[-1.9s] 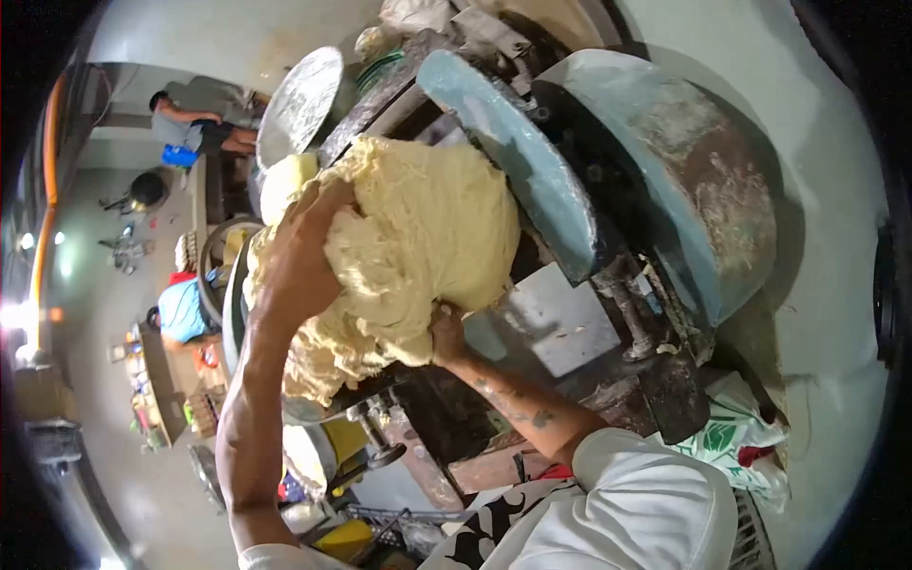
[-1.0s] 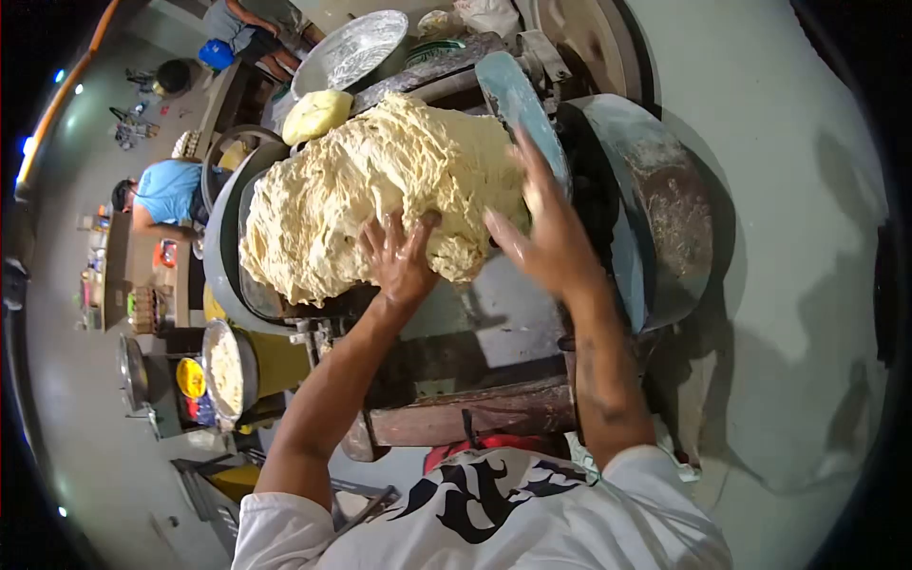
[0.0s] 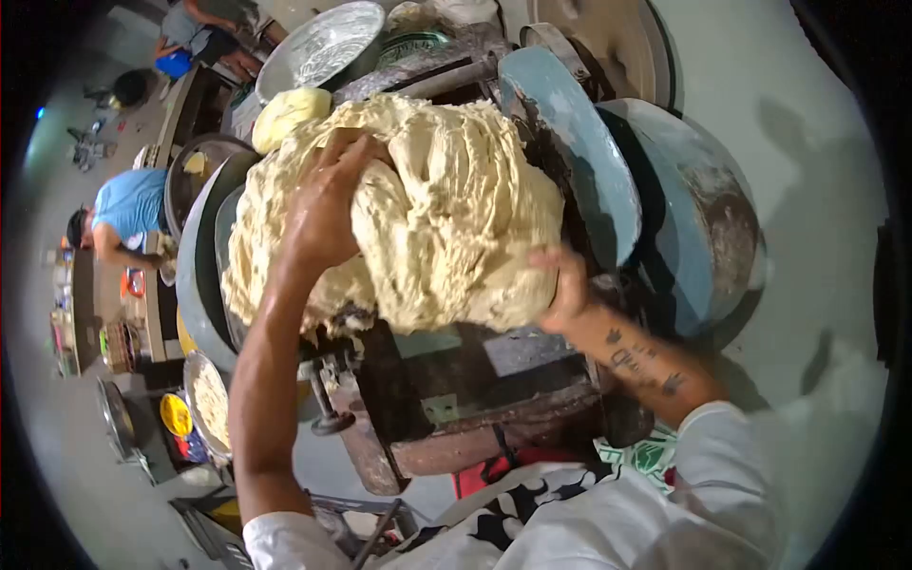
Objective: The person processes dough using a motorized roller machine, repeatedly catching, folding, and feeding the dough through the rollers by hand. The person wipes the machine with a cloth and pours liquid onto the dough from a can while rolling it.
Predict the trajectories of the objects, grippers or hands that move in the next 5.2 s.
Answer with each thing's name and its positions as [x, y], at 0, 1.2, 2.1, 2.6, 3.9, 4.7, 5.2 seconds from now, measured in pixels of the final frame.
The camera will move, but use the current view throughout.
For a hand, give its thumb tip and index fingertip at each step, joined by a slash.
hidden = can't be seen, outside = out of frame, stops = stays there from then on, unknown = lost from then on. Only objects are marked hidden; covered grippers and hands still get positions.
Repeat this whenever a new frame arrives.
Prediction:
large mass of pale dough: [406, 214] [382, 230] [311, 285] [317, 264] [355, 222] [325, 261] [371, 237]
left hand: [339, 211]/[377, 142] [460, 310]/[470, 291] [437, 410]/[438, 378] [261, 305]/[243, 228] [447, 273]/[430, 256] [275, 314]/[220, 242] [278, 235]/[263, 204]
right hand: [537, 248]/[495, 235] [467, 328]/[516, 258] [478, 384]/[509, 322] [433, 325]/[394, 253] [416, 243]/[440, 174] [441, 260]/[452, 200] [457, 247]/[468, 201]

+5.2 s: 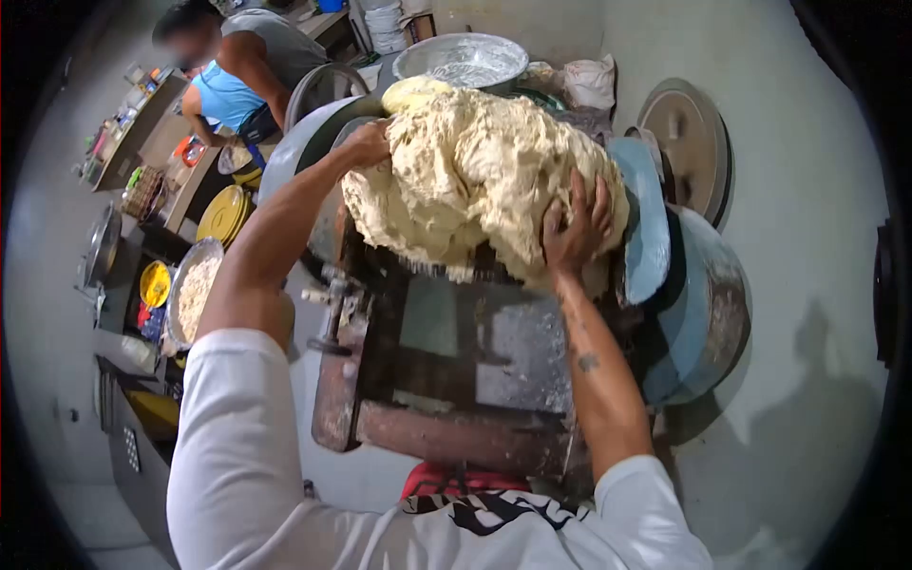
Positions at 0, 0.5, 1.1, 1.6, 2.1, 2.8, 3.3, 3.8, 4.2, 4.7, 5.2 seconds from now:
large mass of pale dough: [482, 178] [482, 193] [464, 163] [446, 169] [469, 188] [484, 178] [502, 186] [498, 192] [486, 223] [492, 182] [495, 188]
left hand: [399, 146]/[398, 121] [462, 294]/[450, 275] [489, 256]/[471, 229] [480, 266]/[470, 226] [436, 299]/[439, 271] [401, 279]/[397, 254] [410, 202]/[429, 115] [413, 184]/[406, 137] [406, 283]/[400, 272] [419, 219]/[412, 190] [426, 257]/[410, 249]
right hand: [553, 201]/[576, 172] [560, 219]/[601, 197] [549, 196]/[575, 168] [438, 135]/[445, 98] [446, 269]/[452, 237] [446, 254]/[458, 231] [591, 244]/[589, 155] [598, 208]/[596, 169] [545, 317]/[560, 304] [576, 225]/[582, 214] [552, 256]/[557, 236]

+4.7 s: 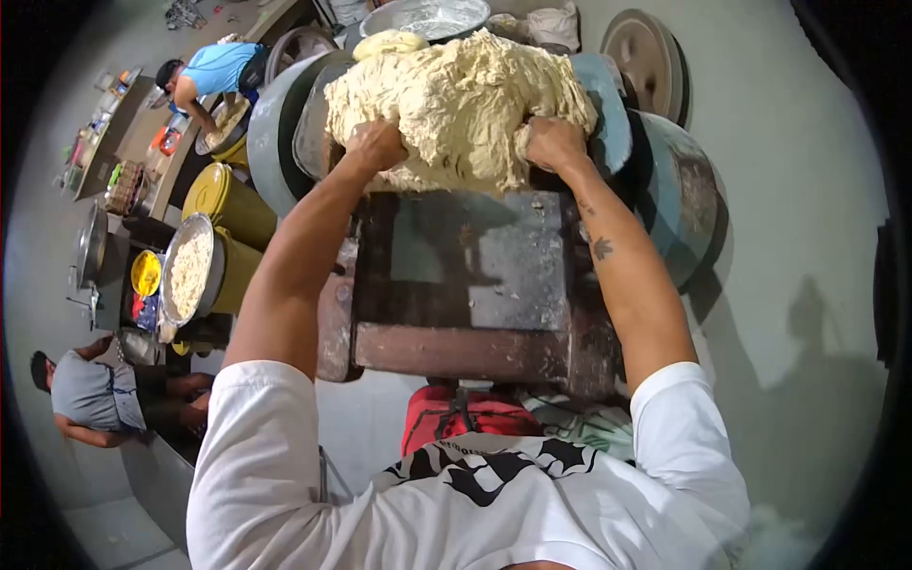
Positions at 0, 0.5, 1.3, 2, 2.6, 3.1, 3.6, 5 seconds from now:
large mass of pale dough: [459, 111] [463, 119] [453, 108] [457, 142] [458, 114] [439, 92] [492, 125] [467, 100]
left hand: [399, 148]/[391, 126] [407, 183]/[393, 179] [428, 105]/[454, 52] [434, 219]/[443, 183] [440, 169]/[444, 139] [443, 182]/[450, 116] [530, 75]/[532, 54] [509, 158]/[513, 150]
right hand: [535, 141]/[540, 133] [518, 171]/[521, 154] [504, 103]/[474, 47] [504, 217]/[485, 196] [487, 193]/[481, 166] [524, 193]/[542, 131] [544, 73]/[544, 54] [522, 182]/[533, 158]

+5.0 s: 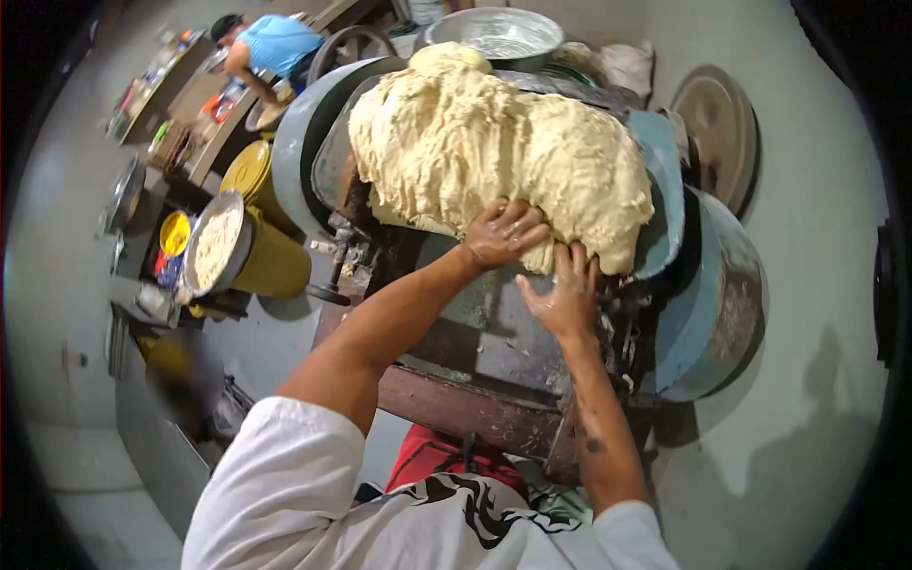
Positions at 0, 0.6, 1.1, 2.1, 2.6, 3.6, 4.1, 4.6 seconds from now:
large mass of pale dough: [499, 160] [483, 166] [396, 155] [487, 203] [514, 198] [487, 157] [466, 165] [401, 150]
left hand: [535, 234]/[540, 227] [525, 272]/[546, 235] [354, 169]/[362, 95] [527, 320]/[515, 293] [544, 279]/[539, 255] [400, 219]/[386, 170] [421, 246]/[402, 216] [330, 208]/[333, 174]
right hand: [539, 271]/[558, 245] [552, 271]/[563, 246] [371, 187]/[369, 91] [469, 335]/[458, 325] [511, 291]/[503, 272] [507, 263]/[490, 239] [432, 239]/[450, 226] [402, 263]/[432, 253]

